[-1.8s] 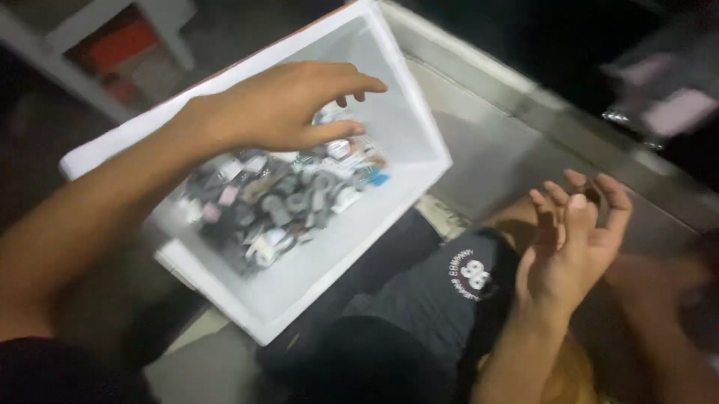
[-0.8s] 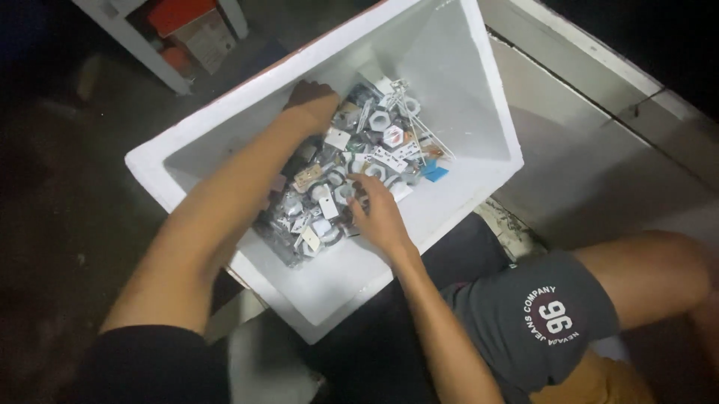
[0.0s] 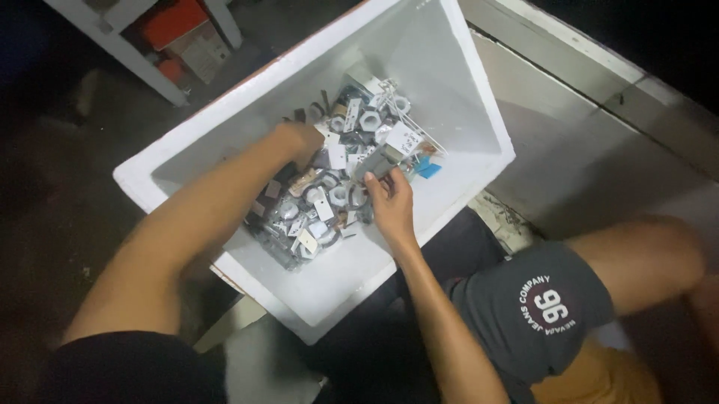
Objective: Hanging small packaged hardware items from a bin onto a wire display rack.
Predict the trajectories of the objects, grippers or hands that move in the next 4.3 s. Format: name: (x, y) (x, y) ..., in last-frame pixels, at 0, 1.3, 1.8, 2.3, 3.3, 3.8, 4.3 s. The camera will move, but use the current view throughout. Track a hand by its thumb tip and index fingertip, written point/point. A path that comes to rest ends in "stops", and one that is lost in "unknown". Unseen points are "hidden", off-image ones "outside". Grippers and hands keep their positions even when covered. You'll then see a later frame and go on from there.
bagged gray tee fitting with white header: hidden (565, 61) (673, 136) (686, 143) outside outside outside
bagged gray tee fitting with white header and pink sticker: hidden (508, 202) outside outside outside outside outside
bagged gray pipe sockets with handwritten label: (385, 157) (574, 212) outside outside outside outside outside
left hand: (297, 166)/(306, 154) (531, 111)/(554, 85) (660, 199)/(670, 156) (695, 214)/outside outside outside outside
right hand: (367, 176)/(372, 173) (552, 261)/(525, 224) outside outside outside outside outside

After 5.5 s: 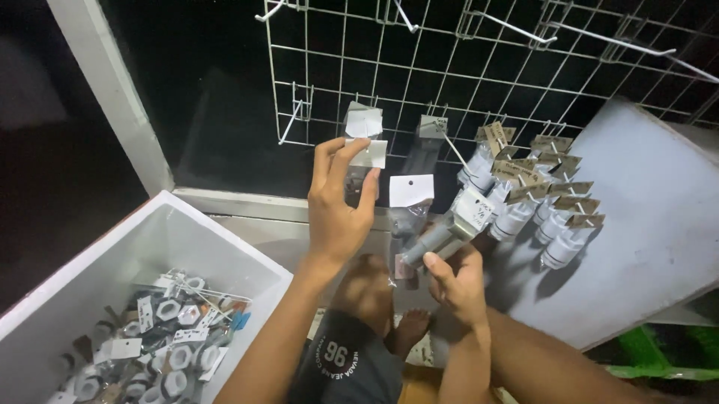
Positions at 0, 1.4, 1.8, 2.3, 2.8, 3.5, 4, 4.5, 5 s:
bagged gray tee fitting with white header: (363, 174) (353, 155) (353, 155) (353, 155) (353, 155) (353, 155) (353, 155) (353, 155) hidden
bagged gray tee fitting with white header and pink sticker: (408, 224) (373, 241) (367, 248) (361, 253) (357, 253) (354, 255) (340, 241) (352, 198) (346, 184)
bagged gray pipe sockets with handwritten label: (449, 230) (496, 231) (475, 223) (478, 219) (464, 209) (409, 150) (389, 141) stops
left hand: (376, 172)/(371, 141) (373, 216)/(375, 218) (368, 221)/(369, 226) (360, 228)/(362, 233) (358, 229)/(359, 230) (355, 234)/(357, 235) (339, 218)/(335, 221) (350, 168)/(352, 178) (337, 159)/(327, 146)
right hand: (429, 267)/(429, 248) (475, 248)/(496, 207) (459, 247)/(503, 199) (456, 243)/(493, 190) (444, 233)/(473, 179) (412, 156)/(431, 126) (409, 177)/(419, 153) (368, 167)/(372, 157) (362, 152)/(368, 135)

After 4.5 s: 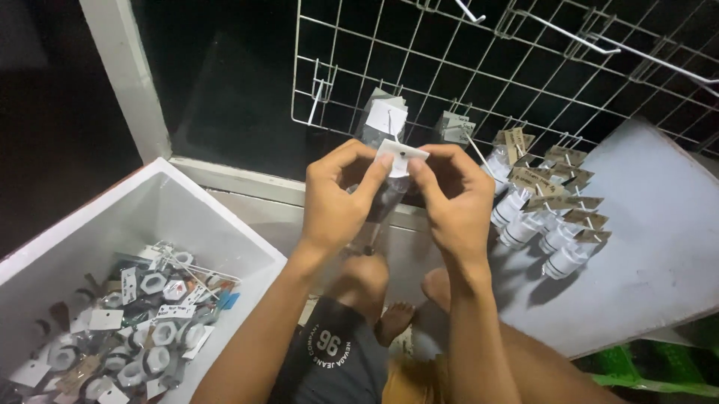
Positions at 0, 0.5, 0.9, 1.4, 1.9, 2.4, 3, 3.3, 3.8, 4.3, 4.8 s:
bagged gray tee fitting with white header and pink sticker: (389, 191) (385, 175) (382, 157) stops
bagged gray pipe sockets with handwritten label: hidden hidden hidden hidden hidden hidden hidden hidden hidden (216, 288) (207, 300)
left hand: (393, 160)/(392, 170) (377, 148)/(369, 134) (384, 178)/(381, 142) (327, 215)/(323, 172) (123, 297)/(122, 282) (128, 346)/(125, 319) (153, 347)/(146, 335) (176, 375)/(186, 343) (177, 339)/(178, 332) (202, 341)/(203, 331) (188, 349)/(188, 338)
right hand: (408, 162)/(411, 152) (401, 145)/(411, 128) (392, 143)/(391, 126) (369, 156)/(377, 126) (183, 314)/(174, 292) (185, 380)/(165, 357) (207, 366)/(201, 346) (204, 355)/(206, 334) (206, 307)/(220, 288) (210, 310)/(214, 299) (206, 314)/(211, 300)

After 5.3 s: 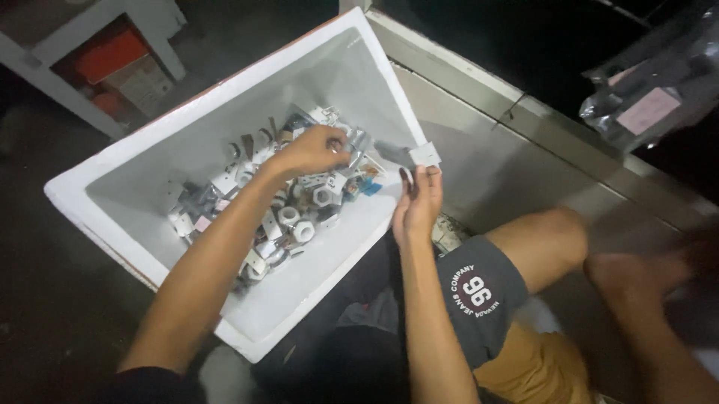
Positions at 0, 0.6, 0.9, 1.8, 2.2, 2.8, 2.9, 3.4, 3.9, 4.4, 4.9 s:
bagged gray pipe sockets with handwritten label: (413, 160) (509, 192) (664, 219) outside outside outside outside outside outside outside hidden
bagged gray pipe sockets with handwritten label: (352, 148) (462, 144) (589, 160) outside outside outside outside outside outside outside hidden
left hand: (351, 156)/(345, 151) (462, 146)/(475, 120) (563, 220)/(587, 135) outside outside outside outside outside outside outside (316, 136)/(321, 118)
right hand: (421, 161)/(423, 166) (527, 169)/(547, 169) (677, 212)/(689, 204) outside outside outside outside outside outside outside (392, 170)/(403, 146)

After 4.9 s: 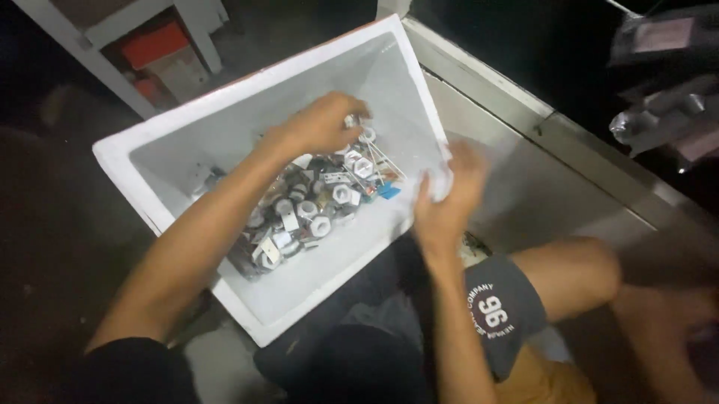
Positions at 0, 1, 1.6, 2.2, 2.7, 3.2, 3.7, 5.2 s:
bagged gray tee fitting with white header and pink sticker: hidden hidden hidden hidden hidden (255, 190) (283, 202) (361, 158)
bagged gray tee fitting with white header and pink sticker: hidden hidden hidden hidden hidden hidden (237, 262) (386, 204)
left hand: (358, 131)/(365, 116) (310, 163)/(312, 154) (301, 174)/(306, 148) (263, 207)/(270, 195) (259, 210)/(258, 201) (271, 188)/(264, 187) (299, 183)/(326, 175) (326, 194)/(357, 159)
right hand: (430, 170)/(445, 148) (353, 220)/(348, 202) (348, 224)/(346, 206) (308, 232)/(306, 216) (320, 215)/(318, 202) (245, 261)/(236, 240) (248, 281)/(233, 249) (384, 214)/(396, 187)

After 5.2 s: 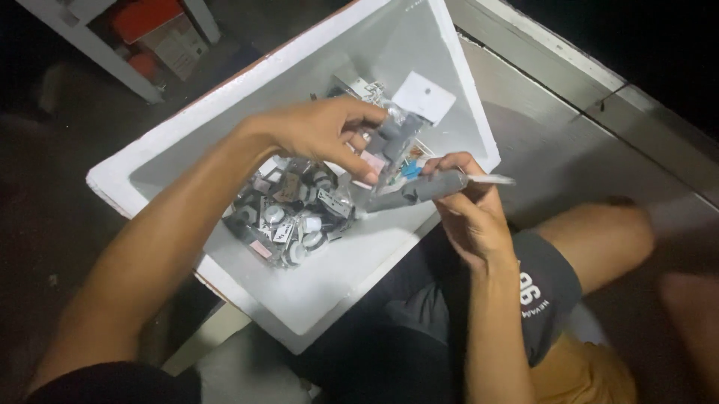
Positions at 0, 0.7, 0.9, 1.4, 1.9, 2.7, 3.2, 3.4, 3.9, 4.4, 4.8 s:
bagged gray tee fitting with white header and pink sticker: (399, 132) (386, 127) (388, 127) (393, 136) (393, 145) (394, 148) (555, 127) outside outside outside outside
bagged gray tee fitting with white header and pink sticker: (433, 187) (443, 177) (447, 178) (441, 178) (432, 177) (457, 182) (606, 199) outside outside outside outside
left hand: (361, 181)/(392, 133) (374, 173)/(388, 141) (377, 174)/(390, 141) (388, 165)/(387, 142) (392, 175)/(395, 154) (403, 160)/(398, 149) (559, 155)/(548, 136) outside outside outside outside
right hand: (432, 200)/(444, 166) (455, 168)/(443, 153) (467, 165)/(445, 148) (462, 176)/(443, 137) (455, 179)/(441, 133) (497, 166)/(470, 146) (659, 177)/(626, 169) outside outside outside outside

